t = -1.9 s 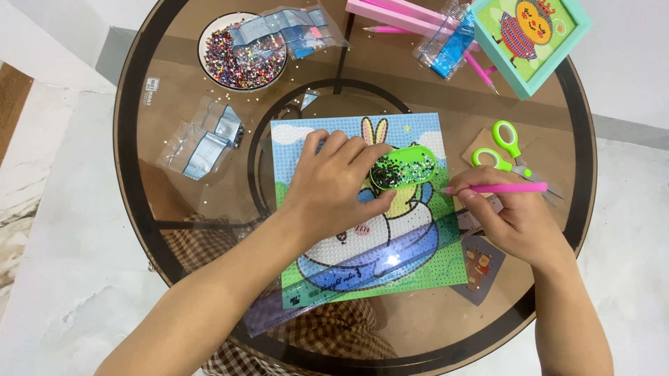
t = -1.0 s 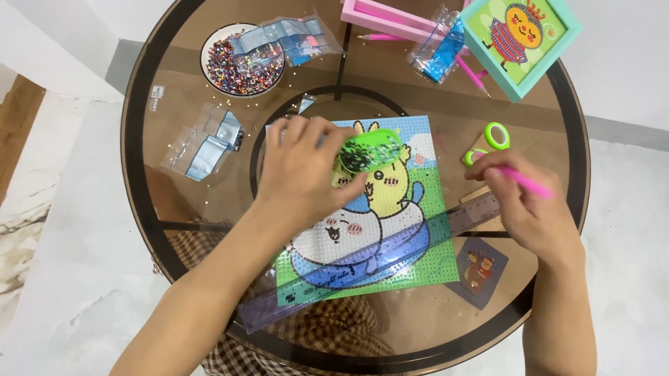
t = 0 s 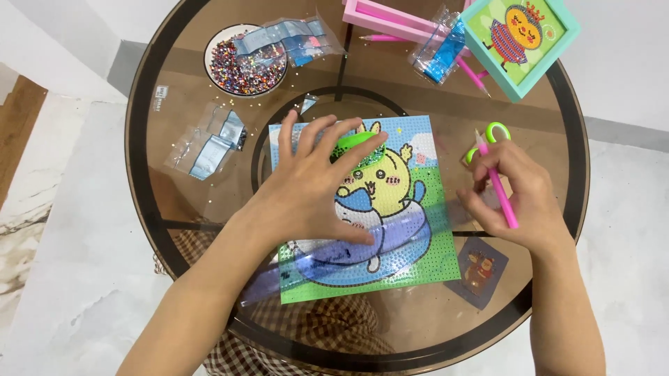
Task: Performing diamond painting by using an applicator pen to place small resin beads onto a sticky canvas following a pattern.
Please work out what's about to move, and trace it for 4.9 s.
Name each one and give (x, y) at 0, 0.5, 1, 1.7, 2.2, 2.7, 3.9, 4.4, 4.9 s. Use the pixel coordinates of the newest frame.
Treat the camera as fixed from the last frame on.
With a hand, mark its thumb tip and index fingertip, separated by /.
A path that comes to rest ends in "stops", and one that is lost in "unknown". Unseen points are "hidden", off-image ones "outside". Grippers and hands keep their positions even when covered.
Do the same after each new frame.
green oval bead tray: (358, 150) (358, 150) (357, 154) (382, 191) (382, 184) stops
pink applicator pen: (497, 181) (463, 191) (485, 179) (444, 205) (473, 180) (466, 180) (453, 177) (463, 177) (456, 180)
left hand: (370, 248)/(382, 136) (379, 237)/(382, 132) (360, 181)/(340, 130) (381, 214)/(377, 169) (378, 208)/(373, 161) stops
right hand: (463, 188)/(478, 183) (433, 178)/(446, 190) (458, 164)/(470, 176) (405, 193)/(425, 197) (436, 171)/(458, 177) (436, 173)/(451, 176) (451, 182)/(442, 170) (442, 166)/(448, 169) (462, 186)/(443, 177)

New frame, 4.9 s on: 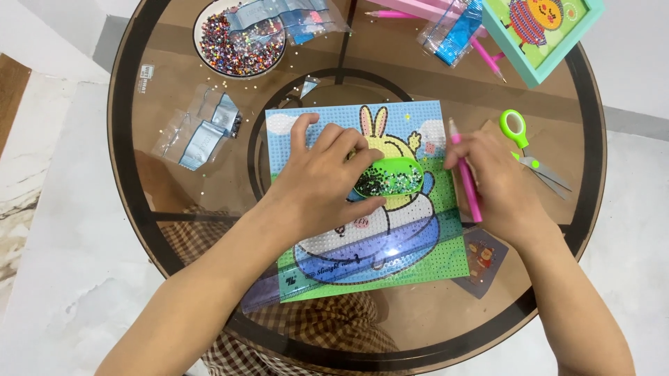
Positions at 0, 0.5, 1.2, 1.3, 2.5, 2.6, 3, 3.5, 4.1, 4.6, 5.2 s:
green oval bead tray: (388, 176) (390, 186) (391, 181) (391, 181) (377, 153) (377, 153) (375, 156) (376, 156) (374, 157) (374, 157) (380, 166)
pink applicator pen: (465, 171) (451, 201) (475, 172) (472, 170) (467, 172) (471, 174) (455, 163) (447, 158) (444, 155) (455, 156) (454, 164)
left hand: (384, 201)/(377, 154) (387, 209)/(383, 160) (386, 206)/(379, 156) (386, 206)/(380, 156) (377, 176)/(359, 134) (377, 177)/(360, 134) (375, 180)/(360, 135) (376, 178)/(359, 135) (372, 179)/(359, 134) (373, 180)/(360, 134) (378, 185)/(368, 144)
right hand: (471, 178)/(452, 167) (415, 195)/(433, 205) (449, 160)/(460, 169) (449, 159)/(458, 166) (429, 153)/(439, 149) (427, 156)/(436, 151) (427, 156)/(430, 154) (431, 157)/(429, 151) (430, 161)/(428, 155) (426, 155)/(435, 149) (402, 170)/(431, 161)

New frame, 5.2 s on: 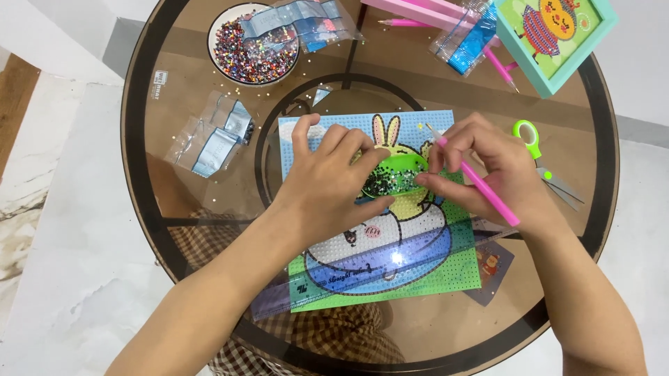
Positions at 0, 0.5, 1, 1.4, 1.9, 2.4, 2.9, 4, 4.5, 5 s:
pink applicator pen: (474, 176) (482, 171) (467, 176) (455, 180) (481, 171) (465, 185) (463, 185) (473, 193) (453, 189) (456, 189)
left hand: (393, 195)/(384, 153) (391, 197)/(383, 153) (390, 196)/(383, 153) (390, 196)/(382, 153) (391, 195)/(382, 152) (391, 195)/(383, 152) (388, 195)/(382, 152) (396, 206)/(388, 160) stops
right hand: (419, 181)/(449, 173) (451, 168)/(467, 167) (470, 189)/(454, 172) (437, 180)/(442, 167) (464, 175)/(467, 170) (464, 186)/(454, 175) (452, 182)/(450, 172) (428, 175)/(408, 169) (406, 185)/(399, 189) (412, 185)/(408, 192)

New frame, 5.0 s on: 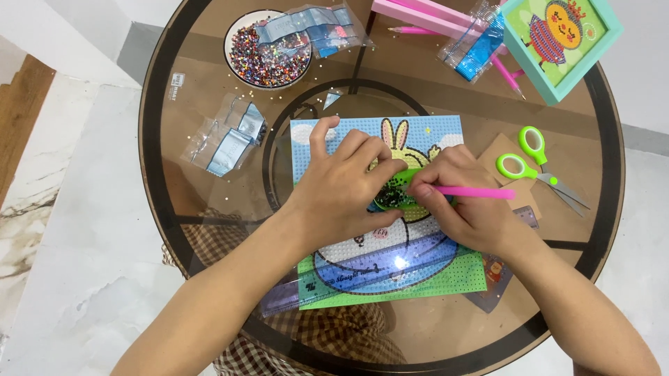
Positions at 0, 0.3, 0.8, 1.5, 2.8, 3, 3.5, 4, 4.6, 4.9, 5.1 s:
green oval bead tray: (403, 189) (403, 189) (403, 187) (398, 180) (399, 181) (398, 179) (385, 165) (387, 166) (387, 166) (382, 163) (370, 152)
pink applicator pen: (462, 191) (461, 191) (461, 191) (525, 219) (490, 228) (491, 216) (540, 264) (498, 254) (492, 259) (554, 247) (550, 231)
left hand: (401, 212)/(398, 166) (401, 213)/(397, 165) (400, 212)/(396, 164) (394, 203)/(389, 161) (393, 201)/(390, 163) (393, 200)/(389, 162) (384, 188)/(376, 144) (386, 188)/(377, 142) (386, 188)/(378, 142) (383, 181)/(374, 140) (371, 174)/(356, 130)
right hand: (420, 186)/(414, 194) (420, 187)/(414, 194) (419, 186)/(415, 193) (487, 206)/(471, 219) (454, 216)/(452, 226) (468, 208)/(460, 223) (508, 233)/(474, 229) (476, 229)/(488, 237) (480, 232)/(487, 238) (538, 206)/(511, 214) (495, 210)/(531, 208)

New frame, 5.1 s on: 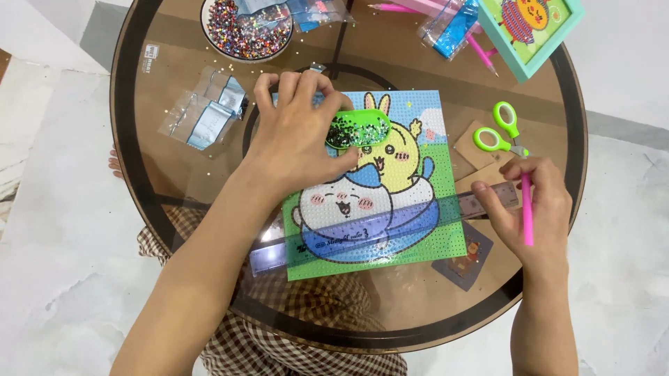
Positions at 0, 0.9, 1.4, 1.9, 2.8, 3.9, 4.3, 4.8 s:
green oval bead tray: (358, 128) (356, 129) (356, 129) (360, 132) (377, 154) (380, 150) stops
pink applicator pen: (527, 201) (548, 206) hidden hidden (428, 150) (468, 151) (499, 189) (491, 189)
left hand: (359, 151)/(342, 108) (363, 160)/(351, 81) (358, 161)/(346, 93) (354, 157)/(345, 108) (368, 176)/(364, 132) stops
right hand: (476, 184)/(510, 180) (527, 189)/(522, 177) unknown

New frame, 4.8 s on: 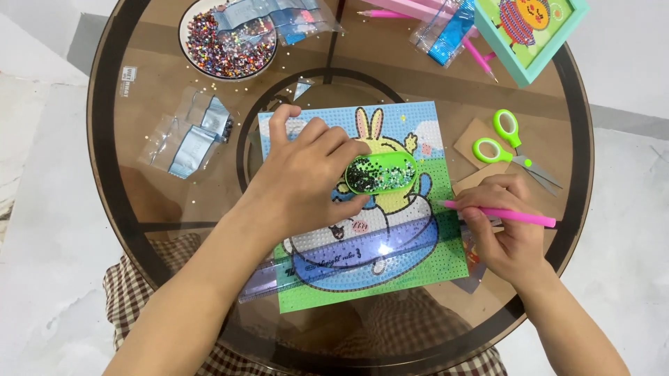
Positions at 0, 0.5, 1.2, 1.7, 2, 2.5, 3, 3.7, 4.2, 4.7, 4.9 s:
green oval bead tray: (382, 172) (382, 172) (355, 148) (355, 149) (355, 149) (365, 155) (377, 168) stops
pink applicator pen: (500, 213) (496, 212) (523, 190) (526, 171) (530, 182) (571, 211) (446, 176) (439, 180) (435, 184) stops
translucent purple ruler: (376, 248) (376, 248) (382, 243) (379, 223) (383, 240) (369, 270) stops
left hand: (368, 198)/(363, 151) (368, 199)/(365, 150) (350, 179)/(332, 123) (369, 237)/(371, 119) (378, 221)/(368, 116) (358, 178)/(343, 134) (368, 189)/(361, 147) stops
right hand: (467, 207)/(456, 202) (466, 207)/(454, 203) (483, 193)/(508, 186) (472, 179)/(509, 169) (487, 191)/(511, 182) (545, 189)/(550, 173) (411, 167)/(402, 162) (405, 174)/(396, 166) (401, 177)/(393, 168) stops

